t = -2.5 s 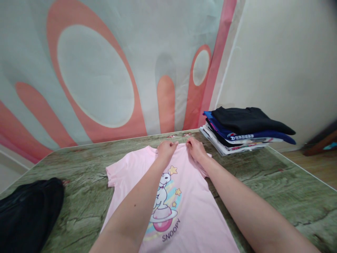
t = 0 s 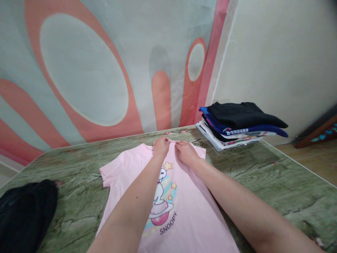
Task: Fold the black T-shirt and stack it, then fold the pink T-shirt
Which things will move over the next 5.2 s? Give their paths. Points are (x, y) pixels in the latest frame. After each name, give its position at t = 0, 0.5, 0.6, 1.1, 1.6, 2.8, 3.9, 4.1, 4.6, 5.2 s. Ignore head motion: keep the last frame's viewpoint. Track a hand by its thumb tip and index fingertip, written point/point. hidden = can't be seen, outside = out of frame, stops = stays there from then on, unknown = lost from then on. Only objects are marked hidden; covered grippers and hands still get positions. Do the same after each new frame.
pink Snoopy T-shirt: (163, 205) (163, 202) (163, 202) (160, 200) (151, 195) (162, 200) stops
left hand: (170, 141)/(169, 142) (171, 144)/(173, 145) (171, 146)/(175, 144) (171, 149)/(171, 140) (174, 152)/(170, 143) (159, 162)/(153, 150) (157, 169)/(155, 156) (159, 169)/(160, 157) unknown
right hand: (179, 149)/(175, 148) (180, 147)/(176, 147) (181, 147)/(176, 145) (190, 143)/(185, 140) (178, 148)/(172, 143) (172, 153)/(173, 145) (165, 188)/(161, 172) (174, 193)/(167, 176) outside outside

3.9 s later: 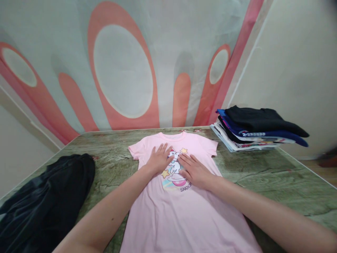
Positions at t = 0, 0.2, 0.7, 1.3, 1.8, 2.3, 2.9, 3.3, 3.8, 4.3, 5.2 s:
right hand: (181, 173)/(177, 160) (188, 178)/(183, 163) (157, 238)/(143, 207) outside (198, 202)/(191, 180) (192, 172)/(191, 159) (200, 172)/(198, 159) (191, 205)/(186, 182) (218, 213)/(211, 188) (181, 158)/(181, 149) (191, 149)/(195, 142)

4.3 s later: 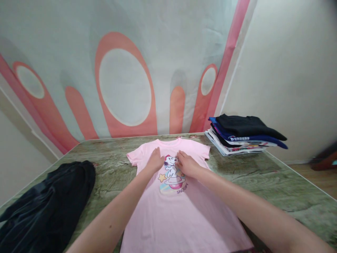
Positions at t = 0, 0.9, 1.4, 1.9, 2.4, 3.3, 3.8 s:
left hand: (163, 157)/(159, 148) (159, 157)/(155, 150) (159, 157)/(157, 151) (165, 160)/(165, 153) (167, 162)/(168, 154) (164, 153)/(160, 146) (161, 153)/(157, 146)
right hand: (177, 162)/(177, 154) (187, 154)/(191, 148) (187, 155)/(188, 149) (181, 158)/(181, 150) (181, 149)/(183, 143) (182, 148)/(184, 144) (184, 147)/(184, 145)

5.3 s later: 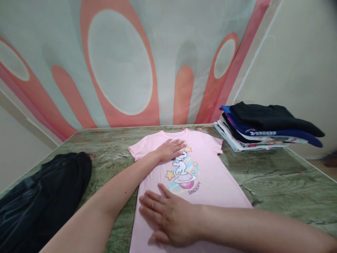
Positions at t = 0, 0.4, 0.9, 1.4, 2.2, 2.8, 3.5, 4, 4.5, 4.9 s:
pink Snoopy T-shirt: (184, 180) (184, 180) (178, 175) (176, 165) (178, 185) stops
left hand: (183, 154)/(187, 146) (182, 152)/(187, 145) (171, 169)/(170, 155) (172, 171)/(173, 158) (166, 180)/(169, 164) (172, 193)/(176, 175) (175, 215)/(178, 190) (163, 226)/(168, 199) (149, 252)/(161, 217) (173, 162)/(172, 151)
right hand: (151, 246)/(140, 211) (142, 237)/(138, 201) (181, 180)/(178, 163) (178, 166)/(177, 153) (198, 182)/(189, 171) unknown

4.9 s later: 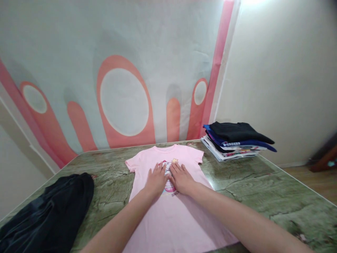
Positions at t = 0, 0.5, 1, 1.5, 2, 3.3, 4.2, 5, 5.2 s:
left hand: (168, 173)/(167, 164) (157, 185)/(154, 173) (153, 186)/(151, 175) (166, 169)/(164, 161) (160, 166)/(158, 158) (155, 155)/(157, 153) (160, 157)/(155, 151) (156, 180)/(161, 171) (158, 193)/(164, 182)
right hand: (171, 175)/(170, 165) (190, 181)/(189, 169) (190, 179)/(187, 170) (177, 160)/(178, 154) (175, 163)/(172, 157) (175, 157)/(172, 154) (178, 152)/(179, 148) (185, 176)/(179, 168) (188, 187)/(181, 176)

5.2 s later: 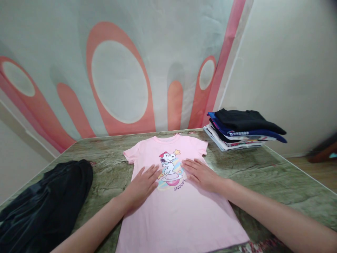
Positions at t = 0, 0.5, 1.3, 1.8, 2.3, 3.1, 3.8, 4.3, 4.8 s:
pink Snoopy T-shirt: (172, 180) (172, 180) (171, 169) (171, 174) (171, 174) (171, 174) (164, 171) (157, 173) (159, 177)
left hand: (157, 182)/(164, 171) (154, 199)/(163, 184) (162, 180)/(167, 167) (173, 192)/(173, 173) (159, 218)/(165, 195) (136, 249)/(146, 217) (159, 174)/(159, 163) (177, 227)/(169, 212) (180, 240)/(183, 229)
right hand: (188, 177)/(181, 165) (197, 195)/(186, 180) (192, 192)/(184, 176) (180, 191)/(175, 173) (198, 211)/(187, 189) (221, 238)/(207, 206) (188, 168)/(184, 158) (207, 153)/(203, 152) (211, 152)/(211, 154)

